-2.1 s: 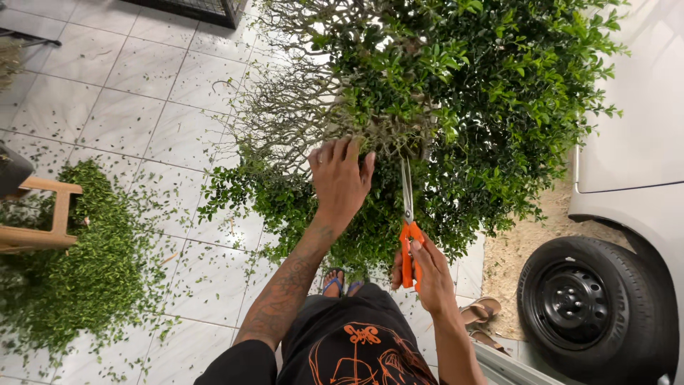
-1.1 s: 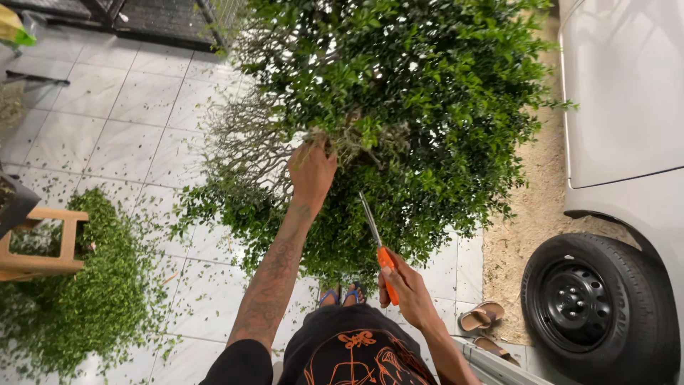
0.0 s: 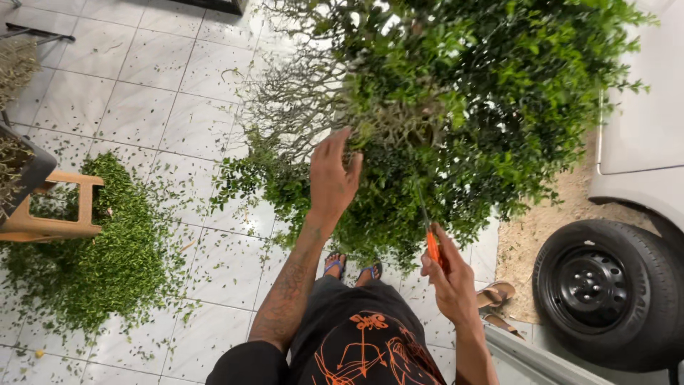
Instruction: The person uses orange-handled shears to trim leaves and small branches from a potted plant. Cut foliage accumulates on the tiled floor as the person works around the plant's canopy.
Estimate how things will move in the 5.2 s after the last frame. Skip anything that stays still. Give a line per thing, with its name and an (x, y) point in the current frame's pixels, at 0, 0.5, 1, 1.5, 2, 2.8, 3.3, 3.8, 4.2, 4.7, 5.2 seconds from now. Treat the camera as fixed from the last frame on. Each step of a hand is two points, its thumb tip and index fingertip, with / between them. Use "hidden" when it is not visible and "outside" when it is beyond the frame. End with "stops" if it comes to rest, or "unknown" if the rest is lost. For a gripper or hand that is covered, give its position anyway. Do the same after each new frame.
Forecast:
orange-handled shears: (430, 233) (401, 208) (390, 206) (387, 200) (393, 206) (393, 209) (395, 210) (387, 209) (389, 196) (392, 194) (393, 210)
left hand: (359, 155)/(349, 132) (355, 158)/(346, 137) (344, 152)/(345, 148) (344, 150)/(345, 149) (354, 152)/(355, 148) (362, 156)/(361, 157) (360, 154)/(357, 156) (346, 151)/(347, 150) (347, 152)/(347, 153) (349, 150)/(348, 151) (350, 157)/(349, 149)
right hand: (427, 258)/(438, 226) (393, 238)/(411, 210) (391, 234)/(403, 205) (388, 225)/(398, 200) (388, 234)/(403, 208) (389, 238)/(404, 213) (390, 238)/(406, 213) (390, 237)/(401, 214) (398, 223)/(400, 201) (403, 220)/(401, 199) (393, 242)/(406, 213)

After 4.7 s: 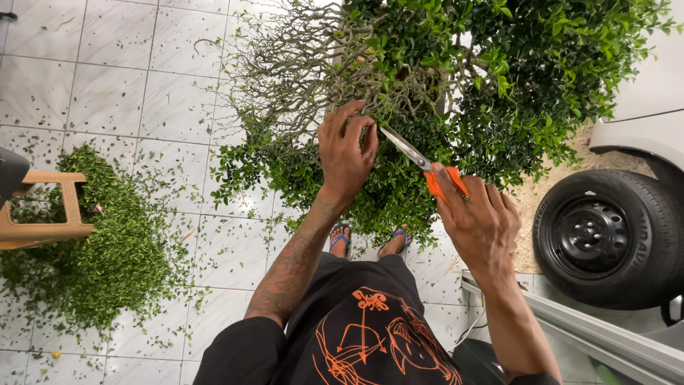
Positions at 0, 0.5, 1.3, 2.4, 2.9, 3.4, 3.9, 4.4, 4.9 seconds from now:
orange-handled shears: (426, 166) (429, 183) (414, 187) (412, 187) (431, 192) (427, 196) (437, 197) (437, 197) (430, 189)
left hand: (372, 121)/(370, 123) (375, 129)/(371, 120) (369, 129)/(369, 129) (374, 136)/(374, 136) (379, 143)/(373, 130) (376, 136)/(378, 135) (377, 138)/(374, 142) (383, 142)/(379, 139) (379, 137)/(379, 139)
right hand: (442, 192)/(439, 170) (433, 218)/(444, 185) (434, 204)/(414, 213) (421, 209)/(414, 193) (440, 220)/(431, 197) (426, 228)/(435, 197) (432, 228)/(446, 194) (438, 227)/(449, 198) (434, 222)/(444, 192)

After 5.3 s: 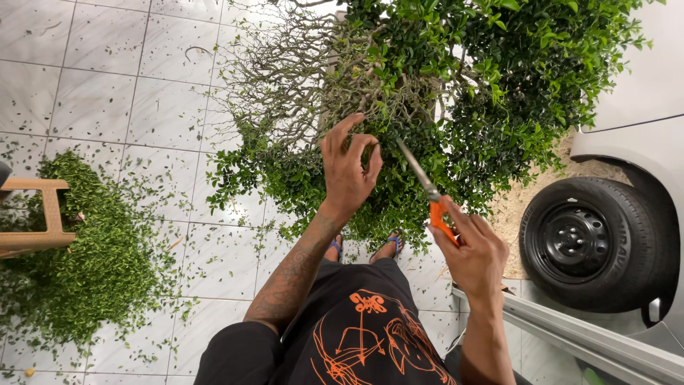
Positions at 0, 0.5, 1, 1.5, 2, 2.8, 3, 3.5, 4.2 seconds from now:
orange-handled shears: (434, 196) (418, 207) (411, 199) (415, 198) (410, 195) (412, 191) (412, 190) (413, 197) (409, 189)
right hand: (436, 229)/(447, 201) (424, 236)/(424, 211) (403, 229)/(419, 199) (405, 225)/(422, 197) (406, 225)/(422, 195) (410, 221)/(425, 190) (409, 221)/(425, 191) (408, 226)/(425, 194) (404, 218)/(414, 190)

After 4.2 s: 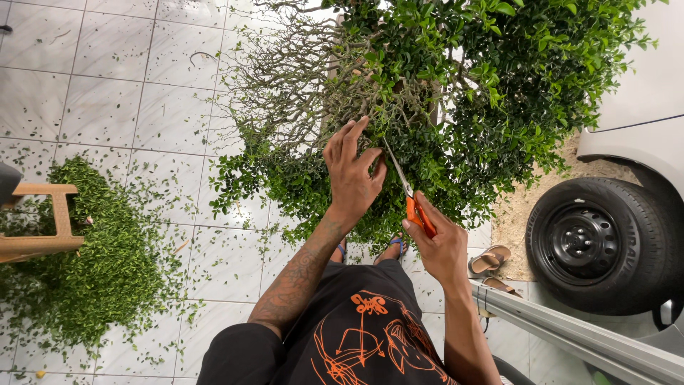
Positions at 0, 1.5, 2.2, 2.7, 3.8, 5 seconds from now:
orange-handled shears: (409, 192) (411, 192) (409, 196) (405, 194) (417, 190) (422, 201)
left hand: (380, 155)/(379, 154) (378, 154)/(376, 154) (382, 156)/(377, 155) (380, 155)/(378, 153) (378, 155)/(377, 156) (371, 143)/(377, 142)
right hand: (404, 222)/(414, 194) (408, 222)/(422, 193) (408, 225)/(419, 195) (403, 226)/(415, 196) (427, 212)/(424, 194) (433, 233)/(430, 205)

